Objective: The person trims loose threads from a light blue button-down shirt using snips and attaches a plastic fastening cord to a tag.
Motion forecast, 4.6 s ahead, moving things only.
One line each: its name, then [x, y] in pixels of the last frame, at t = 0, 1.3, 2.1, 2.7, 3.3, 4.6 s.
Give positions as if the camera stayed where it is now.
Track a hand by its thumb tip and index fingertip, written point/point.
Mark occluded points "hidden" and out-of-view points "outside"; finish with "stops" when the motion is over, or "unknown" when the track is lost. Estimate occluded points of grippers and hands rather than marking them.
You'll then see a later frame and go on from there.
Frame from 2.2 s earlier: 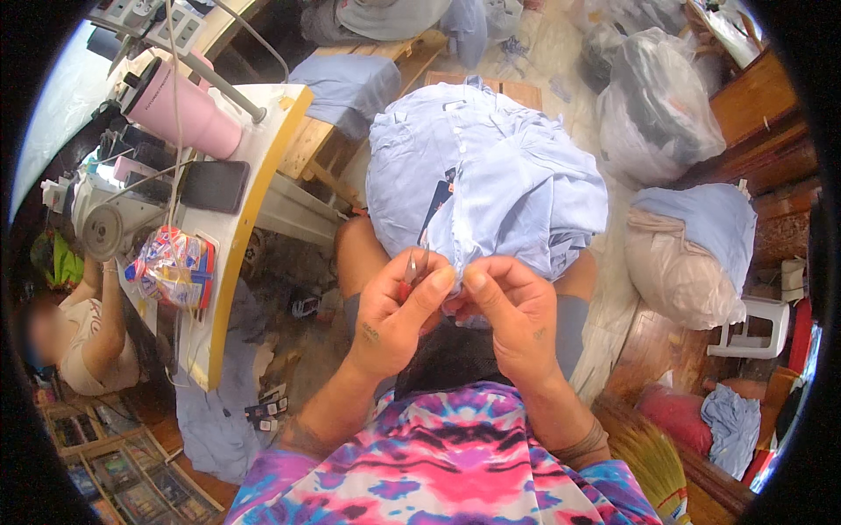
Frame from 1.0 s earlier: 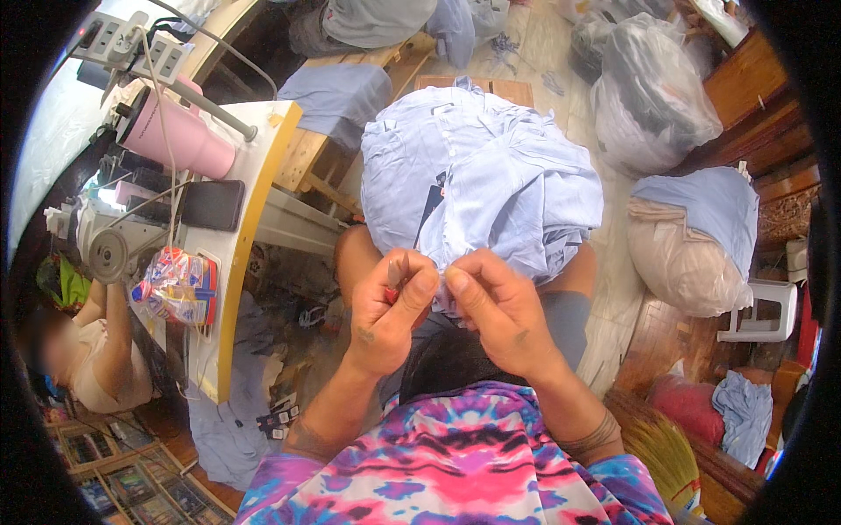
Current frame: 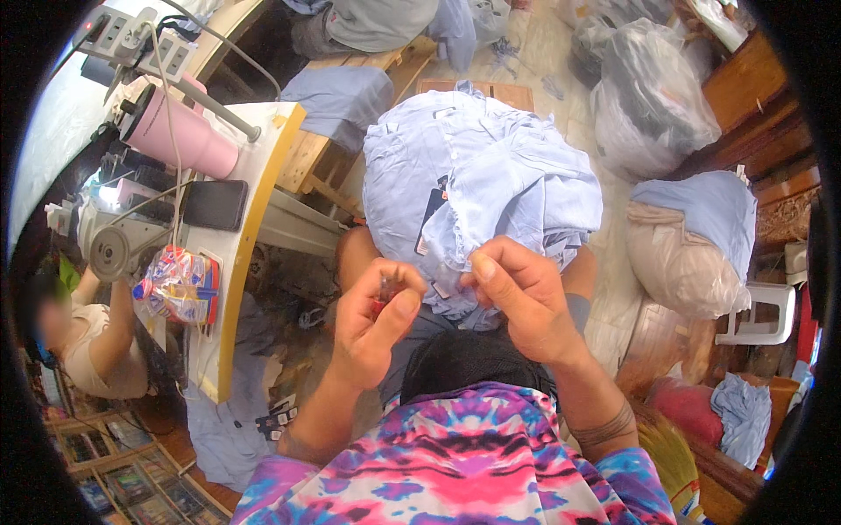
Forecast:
red-handled thread snips: [385, 293] [437, 314] [392, 301] [406, 319] [432, 354] [423, 324]
light blue button-down shirt: [502, 207] [482, 208] [480, 215] [488, 215] [493, 216] [495, 214]
left hand: [407, 286]/[423, 287] [436, 327]/[453, 310] [431, 298]/[418, 286] [442, 306]/[430, 307] [465, 328]/[453, 324] [461, 318]/[447, 311]
right hand: [482, 262]/[469, 280] [469, 291]/[454, 297] [455, 294]/[445, 299] [473, 293]/[469, 295] [496, 291]/[479, 297] [486, 301]/[477, 303]

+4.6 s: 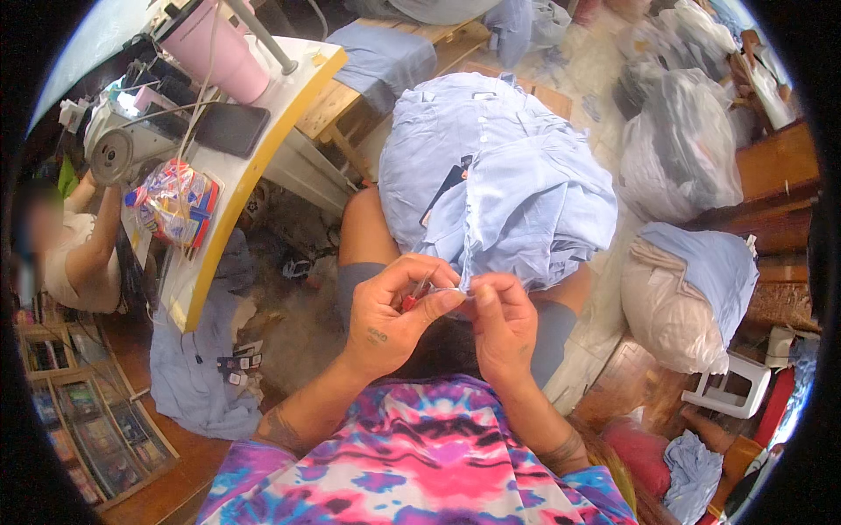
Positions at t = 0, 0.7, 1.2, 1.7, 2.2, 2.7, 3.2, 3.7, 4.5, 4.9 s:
red-handled thread snips: [415, 294] [391, 264] [366, 228] [334, 199] [322, 198] [355, 201] [286, 213] [274, 222] [443, 243] [456, 251]
light blue button-down shirt: [515, 201] [515, 200] [505, 204] [507, 204] [514, 198] [499, 191] [501, 221] [517, 208] [520, 216] [519, 222]
thin light blue fabric strip: hidden hidden [452, 266] [457, 230] [468, 211] [473, 209] [478, 208] [509, 213] [473, 237] [502, 252]
left hand: [456, 297]/[443, 287] [427, 278]/[436, 276] [398, 228]/[403, 240] [357, 193]/[360, 206] [340, 192]/[348, 201] [381, 203]/[381, 216] [302, 205]/[308, 215] [283, 212]/[288, 228] [459, 246]/[453, 226] [478, 259]/[466, 256]
right hand: [484, 286]/[474, 287] [466, 304]/[472, 309] [487, 291]/[499, 301] [538, 242]/[528, 260] [611, 196]/[613, 220] [581, 165]/[590, 193] [674, 159]/[676, 179] [729, 193]/[727, 209] [534, 256]/[547, 223] [532, 258]/[542, 261]

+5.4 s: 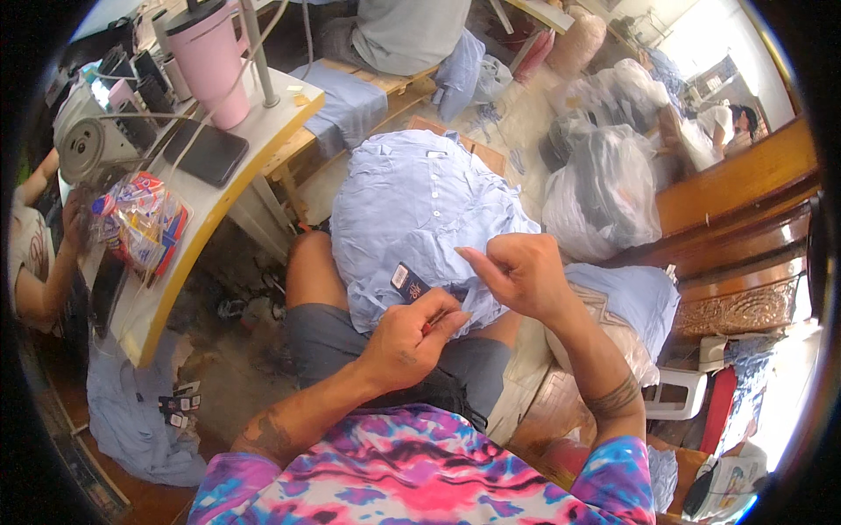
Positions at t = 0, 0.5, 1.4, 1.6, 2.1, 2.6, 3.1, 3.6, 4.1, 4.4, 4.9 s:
red-handled thread snips: [435, 319] hidden hidden hidden hidden hidden [336, 308] [344, 293] [306, 269] hidden hidden
light blue button-down shirt: [453, 273] [456, 256] [470, 266] [472, 257] [455, 273] [447, 265] [439, 273] [444, 265] [436, 266] [452, 260] [450, 257]
thin light blue fabric strip: [455, 272] [453, 243] [463, 255] [468, 244] [284, 343] [343, 311] [343, 301] [284, 322] [279, 307] [276, 299] hidden
left hand: [462, 318]/[451, 322] [367, 294]/[364, 303] [320, 343]/[319, 351] [293, 357]/[287, 369] [227, 369]/[230, 378] [349, 315]/[341, 302] [347, 305]/[334, 301] [365, 290]/[363, 299] [330, 260]/[332, 269] [253, 285]/[250, 278] [449, 245]/[440, 238]
right hand: [471, 258]/[503, 273] [554, 155]/[570, 183] [616, 113]/[616, 132] [633, 110]/[634, 126] [569, 157]/[588, 176] [381, 316]/[382, 288] [360, 284]/[378, 277] [358, 256]/[372, 270] [433, 228]/[445, 258] [468, 218]/[455, 249] [505, 215]/[490, 205]

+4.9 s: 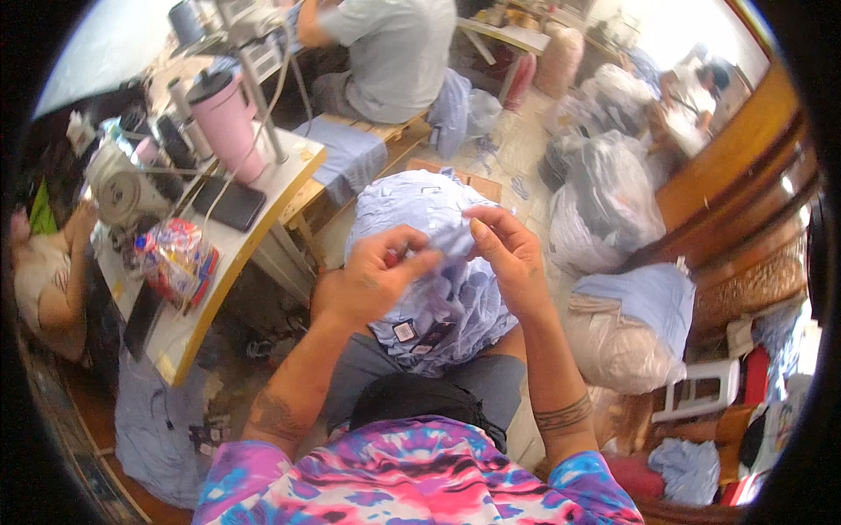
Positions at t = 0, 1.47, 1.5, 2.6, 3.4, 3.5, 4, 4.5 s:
red-handled thread snips: hidden [349, 134] [344, 125] hidden [410, 317] [424, 314] [385, 281] [471, 343]
light blue button-down shirt: [447, 276] [460, 246] [465, 236] [384, 97] [343, 156] stops
light blue button-down shirt: [407, 207] [407, 207] [407, 207] [407, 207] [407, 207] [442, 258] [442, 271] [457, 271]
left hand: [435, 258]/[428, 255] [385, 139]/[380, 143] [384, 131]/[379, 136] [342, 324]/[341, 327] [426, 320]/[411, 307] [435, 322]/[419, 313] [405, 286]/[393, 276] [485, 355]/[485, 342]
right hand: [478, 227]/[466, 223] [563, 242]/[558, 248] [580, 221]/[574, 232] outside [504, 286]/[509, 285] [493, 309]/[505, 306] [507, 320]/[516, 323] [507, 342]/[500, 346]

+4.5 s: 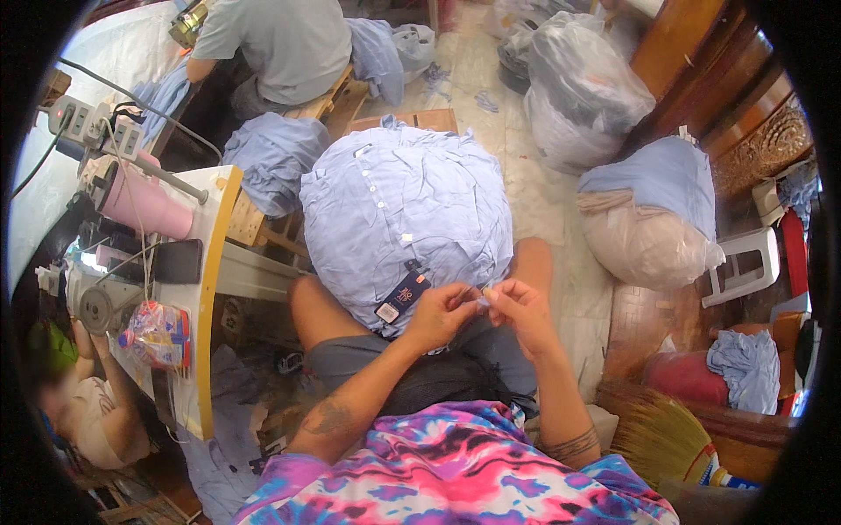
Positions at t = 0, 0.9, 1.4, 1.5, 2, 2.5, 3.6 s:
red-handled thread snips: [459, 301] [404, 355] [361, 395] [406, 431] [345, 319] [383, 266] [281, 324]
light blue button-down shirt: [410, 230] [379, 219] [225, 277] [226, 281] [361, 236] [355, 211] [376, 221]
small pale sticker: [406, 238] [406, 238] [431, 208] [455, 185] [418, 231] [411, 244] [296, 304]
left hand: [478, 310]/[476, 294] [342, 241]/[330, 246] [399, 388]/[382, 388] [431, 426]/[415, 419] [367, 307]/[367, 306] [400, 259]/[399, 247] [296, 317]/[292, 311]
right hand: [495, 291]/[491, 297] [471, 252]/[487, 254] [465, 70]/[456, 74] [390, 50]/[376, 57] [420, 240]/[431, 222] [420, 244]/[416, 249] [393, 271]/[395, 263]

